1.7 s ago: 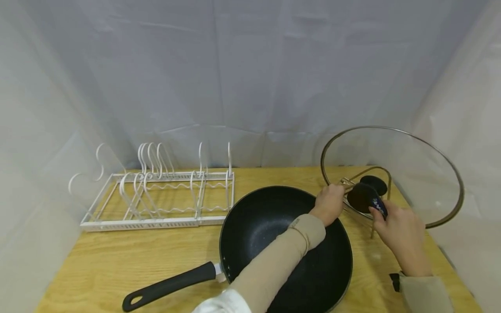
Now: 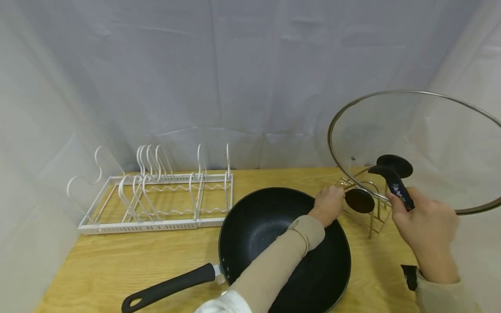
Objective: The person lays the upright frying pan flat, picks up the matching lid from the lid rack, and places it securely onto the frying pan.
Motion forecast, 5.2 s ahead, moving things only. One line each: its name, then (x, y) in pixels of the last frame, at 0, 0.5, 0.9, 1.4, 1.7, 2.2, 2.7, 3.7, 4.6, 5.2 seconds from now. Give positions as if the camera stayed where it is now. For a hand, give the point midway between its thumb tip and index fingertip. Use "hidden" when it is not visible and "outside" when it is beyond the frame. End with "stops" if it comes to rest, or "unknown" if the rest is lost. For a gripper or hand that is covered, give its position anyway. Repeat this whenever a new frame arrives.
glass pan lid with black handle: (419, 153) (426, 150) (432, 148) (439, 147) (438, 147) (431, 152) (421, 156) (398, 160) (380, 161) (363, 163)
left hand: (331, 198) (330, 198) (331, 199) (332, 191) (326, 194) (321, 215) (300, 235) (235, 256) (198, 267) (195, 269)
right hand: (386, 192) (394, 197) (400, 198) (406, 201) (407, 206) (405, 215) (397, 225) (375, 237) (366, 240) (355, 237)

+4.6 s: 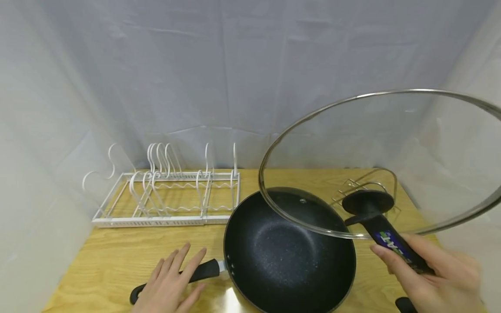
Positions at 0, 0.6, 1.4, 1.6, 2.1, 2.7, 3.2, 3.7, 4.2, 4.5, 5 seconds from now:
glass pan lid with black handle: (385, 163) (367, 165) (321, 187) (313, 196) (304, 213) (298, 230) (294, 236) (291, 242) (292, 246) stops
left hand: (203, 263) (200, 265) (196, 271) stops
right hand: (368, 243) (358, 239) (337, 226) (332, 223) (325, 224) (313, 222) (303, 224) (299, 230) (299, 235) stops

